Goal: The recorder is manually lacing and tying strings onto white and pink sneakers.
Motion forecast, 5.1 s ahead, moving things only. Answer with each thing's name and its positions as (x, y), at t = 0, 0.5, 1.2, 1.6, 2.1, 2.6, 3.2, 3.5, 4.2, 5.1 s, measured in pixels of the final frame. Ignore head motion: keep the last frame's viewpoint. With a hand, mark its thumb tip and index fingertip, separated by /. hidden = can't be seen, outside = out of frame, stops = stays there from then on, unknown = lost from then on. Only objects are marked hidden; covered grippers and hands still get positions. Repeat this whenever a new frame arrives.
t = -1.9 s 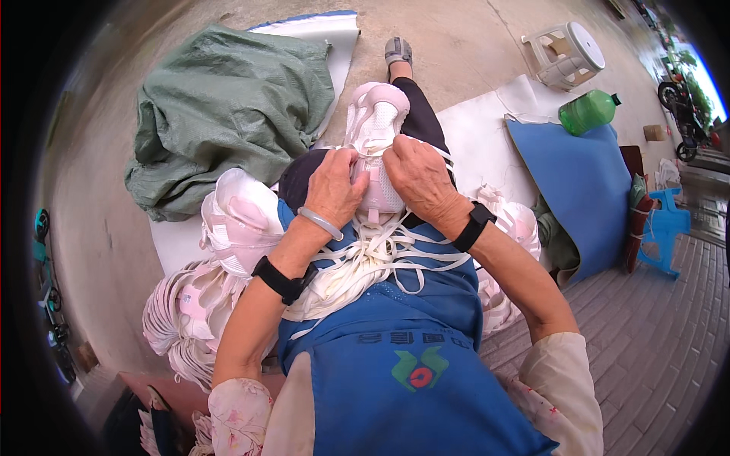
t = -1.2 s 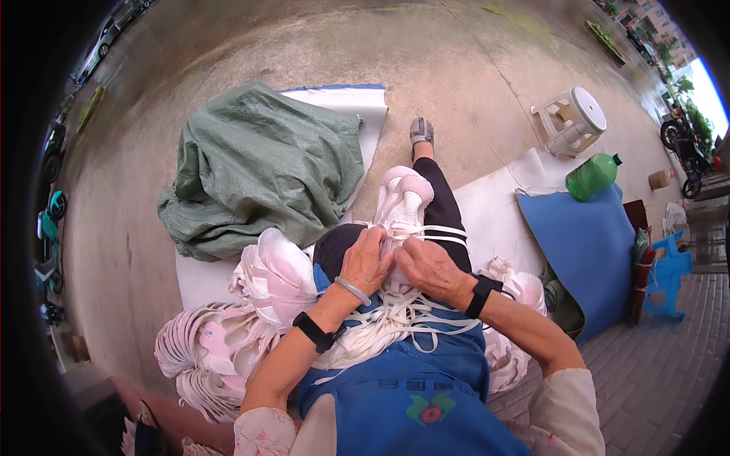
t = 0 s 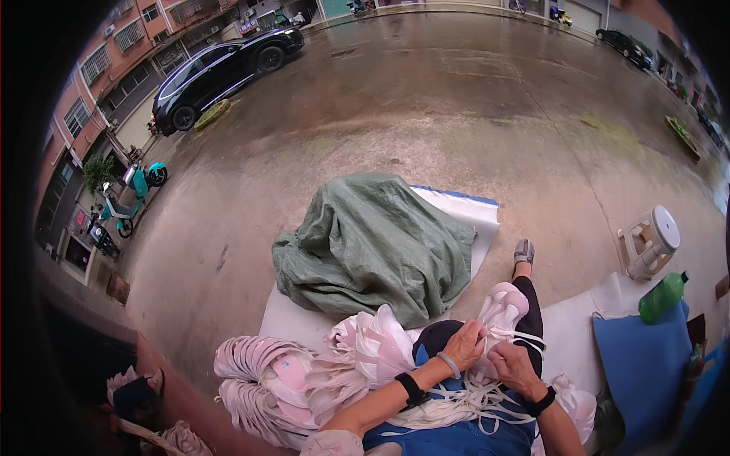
white flat shoelace: (497, 335) (490, 377) (511, 370) (494, 359) (495, 353) (493, 340) stops
left hand: (482, 339)/(481, 332) (496, 341)/(503, 358) (513, 430)/(512, 436) (496, 348)/(500, 362) (482, 389)/(476, 386) (476, 359)/(491, 332) (475, 360)/(492, 334) (481, 360)/(485, 345) (483, 378)/(472, 378) (484, 378)/(477, 384)
right hand: (492, 356)/(494, 358) outside (513, 384)/(500, 386) (470, 403)/(467, 406) (512, 349)/(516, 344) (502, 338)/(507, 335) (507, 344)/(509, 340) (511, 346)/(512, 340) (510, 342)/(510, 339) (504, 338)/(506, 333)

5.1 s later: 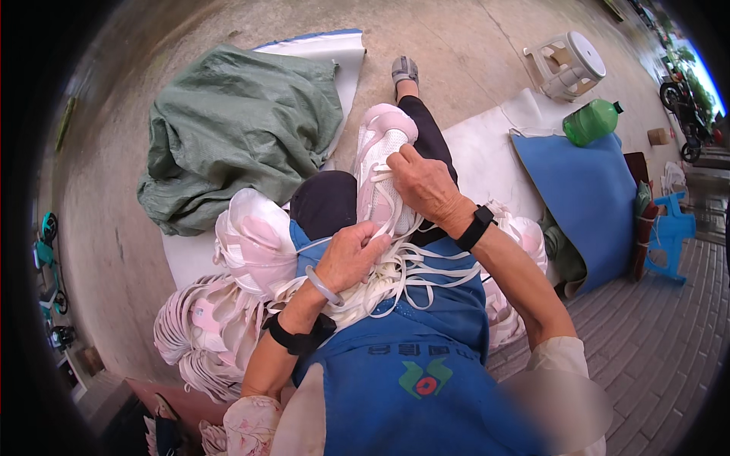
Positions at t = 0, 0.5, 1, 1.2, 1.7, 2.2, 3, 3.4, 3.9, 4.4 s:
white flat shoelace: (386, 188) (386, 187) (384, 194) (384, 200) (389, 205) (392, 205) (389, 188) (388, 189) (386, 186) (387, 182)
left hand: (388, 240)/(384, 248) (374, 242)/(367, 247) (380, 252)/(376, 269) (380, 251)/(379, 267) (399, 273)/(400, 286) (368, 207)/(389, 208) (114, 267)/(117, 251) (338, 205)/(341, 199) (353, 198)/(348, 200) (356, 186)/(355, 189)
right hand: (398, 178)/(397, 170) (397, 175)/(403, 182) (399, 182)/(403, 176) (402, 189)/(405, 181) (390, 248)/(386, 239) (414, 243)/(407, 245) (491, 179)/(489, 181) (439, 281)/(436, 273) (453, 245)/(452, 240) (441, 209)/(443, 204)

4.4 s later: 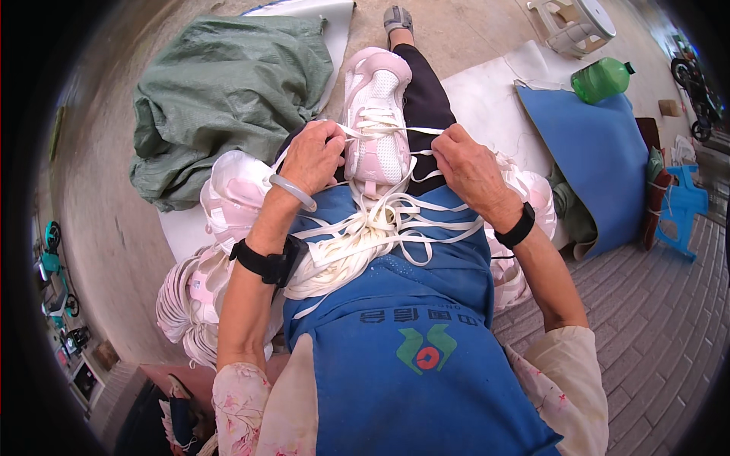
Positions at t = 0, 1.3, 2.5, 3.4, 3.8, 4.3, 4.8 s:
white and pink sneaker upper: (376, 119) (376, 118) (373, 117) (370, 104) (373, 99) (370, 110) (376, 116)
white flat shoelace: (376, 129) (377, 127) (374, 126) (368, 118) (373, 111) (366, 118) (377, 183)
left hand: (343, 134)/(343, 138) (349, 135)/(339, 133) (350, 145)/(347, 140) (373, 136)/(366, 131) (375, 131)/(367, 123) (357, 137)/(352, 132) (370, 144)/(386, 166)
right hand: (438, 156)/(441, 151) (414, 135)/(415, 135) (398, 152)/(402, 145) (375, 154)/(377, 151) (383, 131)/(385, 127) (371, 145)/(368, 138) (389, 338)/(386, 332)

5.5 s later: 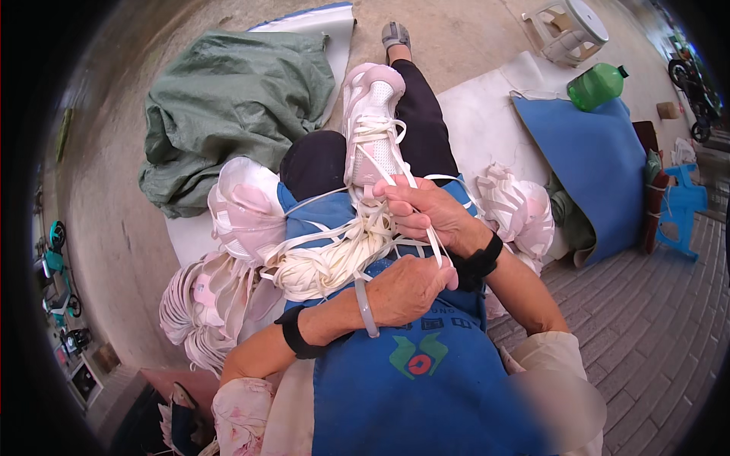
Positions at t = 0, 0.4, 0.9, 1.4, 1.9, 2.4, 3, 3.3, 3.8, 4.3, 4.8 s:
white flat shoelace: (391, 173) (374, 178) (372, 135) (371, 135) (372, 143) (373, 146) (373, 143) (367, 144) (343, 147) (343, 148) (364, 144)
left hand: (448, 284)/(447, 282) (372, 156)/(393, 176) (367, 169)/(357, 144) (363, 174)/(361, 149) (356, 180)/(347, 182) (354, 195)/(345, 200) (150, 226)/(145, 168) (100, 251)/(89, 213) (90, 272)/(81, 218) (175, 200)/(191, 195) (365, 187)/(365, 197)
right hand: (392, 184)/(374, 192) (364, 250)/(368, 273) (390, 140)/(394, 132) (383, 135)/(394, 145) (401, 141)/(410, 142) (404, 152)/(397, 144) (545, 115)/(530, 106) (675, 110)/(655, 82) (700, 150)/(695, 118) (519, 134)/(504, 125) (394, 149)/(395, 147)

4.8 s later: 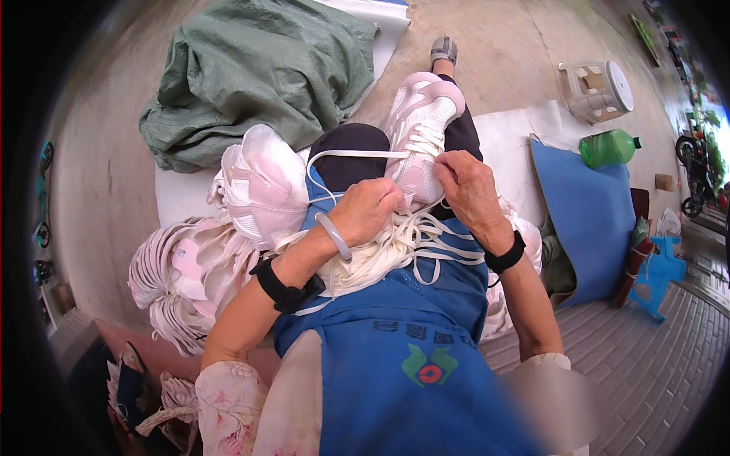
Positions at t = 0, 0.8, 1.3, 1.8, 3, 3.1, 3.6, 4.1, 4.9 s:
white flat shoelace: (411, 152) (405, 152) (416, 154) (419, 152) (428, 147) (429, 148) (422, 147) (422, 147) (406, 153)
left hand: (401, 195)/(396, 205) (398, 193)/(395, 193) (403, 175)/(401, 171) (395, 174)/(387, 176) (403, 180)/(403, 194) (404, 181)/(403, 192) (418, 181)/(413, 190) (416, 184)/(413, 194) (419, 188)/(413, 189)
right hand: (439, 166)/(439, 164) (416, 162)/(414, 152) (419, 209)/(425, 188) (425, 210)/(428, 198) (450, 170)/(445, 165) (447, 162)/(445, 153) (442, 169)/(444, 168) (436, 163)/(432, 166) (415, 162)/(418, 162)

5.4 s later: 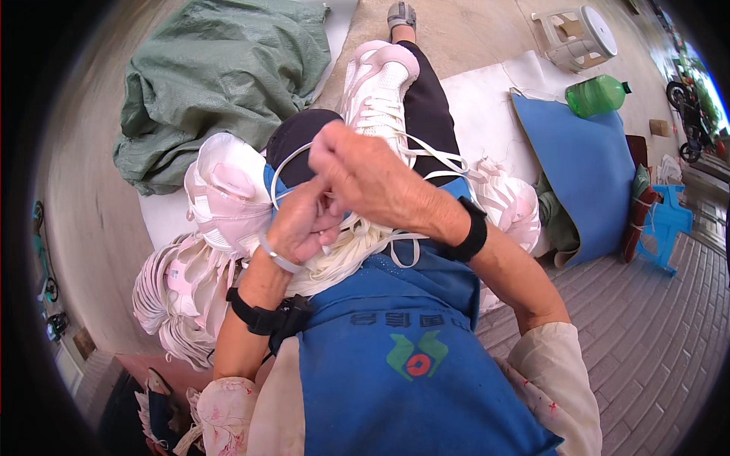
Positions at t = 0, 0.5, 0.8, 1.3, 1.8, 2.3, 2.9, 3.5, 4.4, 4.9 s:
white flat shoelace: (365, 128) (337, 142) (342, 153) (334, 135) (381, 132) (406, 120) (394, 125) (398, 133) (381, 118) (381, 115)
left hand: (339, 172)/(347, 190) (227, 175)/(240, 179) (243, 213)/(250, 224) (181, 182)/(197, 207) (71, 195)/(76, 177) (359, 139)/(354, 131) (359, 140)/(354, 132) (363, 134)/(358, 131) stops
right hand: (315, 165)/(326, 159) (361, 268)/(357, 264) (406, 121)/(403, 118) (361, 96)/(361, 96) (587, 18)/(530, 6) (659, 78)/(627, 39) (420, 136)/(415, 135) (455, 104)/(443, 117) (397, 142)/(405, 138) (389, 139)/(395, 131)

